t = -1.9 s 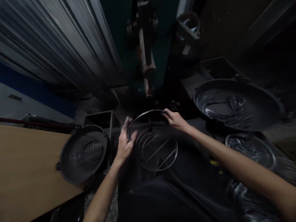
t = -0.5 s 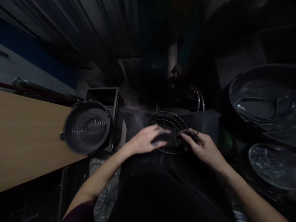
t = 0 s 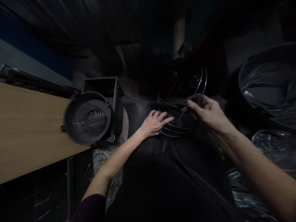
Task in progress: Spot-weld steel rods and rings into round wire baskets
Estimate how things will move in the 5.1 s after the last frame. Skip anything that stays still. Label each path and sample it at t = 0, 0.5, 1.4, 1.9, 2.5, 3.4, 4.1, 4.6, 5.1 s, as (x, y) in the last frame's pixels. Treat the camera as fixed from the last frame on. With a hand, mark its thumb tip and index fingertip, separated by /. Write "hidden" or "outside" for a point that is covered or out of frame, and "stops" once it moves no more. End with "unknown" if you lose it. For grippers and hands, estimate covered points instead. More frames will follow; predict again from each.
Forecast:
round wire basket with handle: (172, 120) (177, 106) (185, 64) (188, 68) (181, 70) (187, 78) (211, 105) (186, 164) (181, 159)
left hand: (162, 128)/(173, 117) (168, 114)/(168, 100) (177, 74)/(175, 43) (176, 72)/(173, 37) (165, 71)/(158, 51) (165, 97)/(168, 63) (190, 92)/(180, 106) (172, 106)/(173, 105) (169, 101)/(175, 93)
right hand: (184, 101)/(186, 102) (183, 80)/(185, 81) (194, 17)/(200, 22) (202, 12)/(209, 22) (192, 7)/(203, 15) outside (269, 74)/(253, 58) (222, 119)/(201, 116) (200, 103)/(195, 99)

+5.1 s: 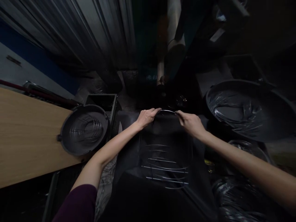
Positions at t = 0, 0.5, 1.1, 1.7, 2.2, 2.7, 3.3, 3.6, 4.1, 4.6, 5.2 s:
round wire basket with handle: (166, 163) (165, 160) (165, 141) (165, 139) (163, 139) (167, 139) (166, 145) (149, 134) (158, 114) (149, 104) (144, 100)
left hand: (155, 114)/(161, 108) (154, 107)/(159, 103) (152, 86)/(158, 82) (155, 84)/(156, 83) (154, 83)/(152, 85) (157, 83)/(154, 86) (130, 128)/(133, 138) (128, 125)/(136, 128) (134, 107)/(139, 111) (134, 98)/(137, 99) (129, 95)/(133, 93)
right hand: (178, 115)/(175, 113) (177, 111)/(167, 102) (181, 91)/(173, 81) (180, 87)/(172, 81) (174, 84)/(173, 86) (180, 85)/(179, 90) (207, 101)/(197, 103) (206, 115)/(196, 112) (237, 151)/(235, 151) unknown

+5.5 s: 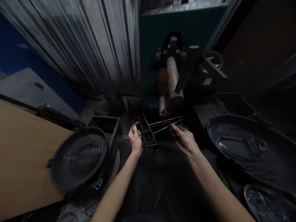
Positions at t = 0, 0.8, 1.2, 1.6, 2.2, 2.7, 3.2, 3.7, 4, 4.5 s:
round wire basket with handle: (147, 131) (147, 129) (145, 126) (147, 135) (156, 144) (150, 140) (144, 134) (143, 133) stops
short steel rod: (170, 123) (168, 119) (167, 116) hidden hidden hidden hidden hidden hidden hidden
short steel rod: hidden hidden hidden hidden hidden hidden (194, 144) (169, 123) (169, 121) (168, 119)
left hand: (135, 125)/(138, 123) (135, 120)/(139, 119) (134, 116)/(137, 115) (145, 144)/(146, 143) (137, 133)/(140, 136) (139, 132)/(141, 133) (134, 129)/(136, 130) (133, 124)/(137, 124) (134, 121)/(138, 122) (134, 119)/(138, 121)
right hand: (171, 125)/(173, 125) (169, 120)/(173, 121) (171, 125)/(173, 128) (157, 128)/(156, 129) (190, 174)/(186, 169) (256, 201)/(271, 211) (194, 144)/(197, 144) (169, 124)/(172, 125) (168, 122)/(173, 124) (168, 120)/(172, 121)

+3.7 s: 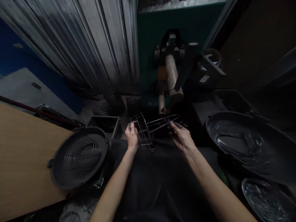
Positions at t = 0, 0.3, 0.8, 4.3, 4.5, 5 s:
left hand: (133, 122)/(137, 123) (134, 120)/(138, 121) (134, 118)/(138, 119) (154, 139)/(151, 139) (149, 138)/(147, 138) (213, 157)/(210, 143)
right hand: (168, 122)/(171, 122) (168, 120)/(173, 121) (167, 118)/(171, 119) (232, 152)/(231, 152) (229, 150)/(228, 150) (282, 118)/(289, 129)

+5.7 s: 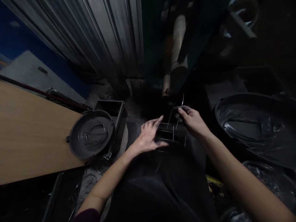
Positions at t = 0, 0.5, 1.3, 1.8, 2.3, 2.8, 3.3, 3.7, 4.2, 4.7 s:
round wire basket: (169, 136) (172, 121) (170, 106) (170, 106) (169, 108) (169, 108) (169, 108) (169, 107) (164, 107) (165, 107)
curved steel handle wire: (179, 110) (177, 99) hidden hidden (168, 97) (168, 97) (168, 97) hidden hidden hidden
curved steel handle wire: hidden hidden hidden hidden hidden (293, 119) (249, 73) (189, 83) (168, 96) hidden
left hand: (170, 141)/(166, 121) (161, 120)/(158, 101) (161, 106)/(155, 85) (162, 103)/(157, 84) (142, 121)/(135, 110) (237, 137)/(244, 132) (217, 116)/(218, 123) (161, 110)/(161, 89) (156, 103)/(149, 87) (155, 101)/(148, 85)
right hand: (176, 110)/(175, 113) (173, 88)/(176, 91) (170, 79)/(175, 82) (170, 77)/(171, 81) unknown

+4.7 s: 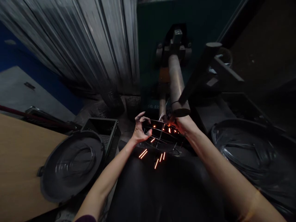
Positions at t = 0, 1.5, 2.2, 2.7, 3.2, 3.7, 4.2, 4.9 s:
round wire basket: (163, 136) (171, 186) (168, 188) (164, 184) (170, 155) (169, 135) (168, 134) (164, 133)
curved steel handle wire: hidden (169, 140) (171, 139) (177, 144) (177, 123) hidden hidden hidden
curved steel handle wire: hidden (178, 146) (178, 149) (176, 155) (181, 126) hidden hidden hidden
left hand: (152, 129)/(144, 113) (182, 167)/(178, 157) (184, 160)/(176, 153) (151, 196)/(160, 184) (161, 158)/(158, 144) (161, 139)/(156, 123) (161, 135)/(156, 117) (155, 133)/(151, 122)
right hand: (167, 109)/(170, 110) (175, 132)/(167, 122) (175, 173)/(170, 163) (165, 178)/(168, 174) (169, 132)/(174, 132) (169, 116)/(174, 115) (173, 110)/(178, 113) (169, 108)/(174, 108)

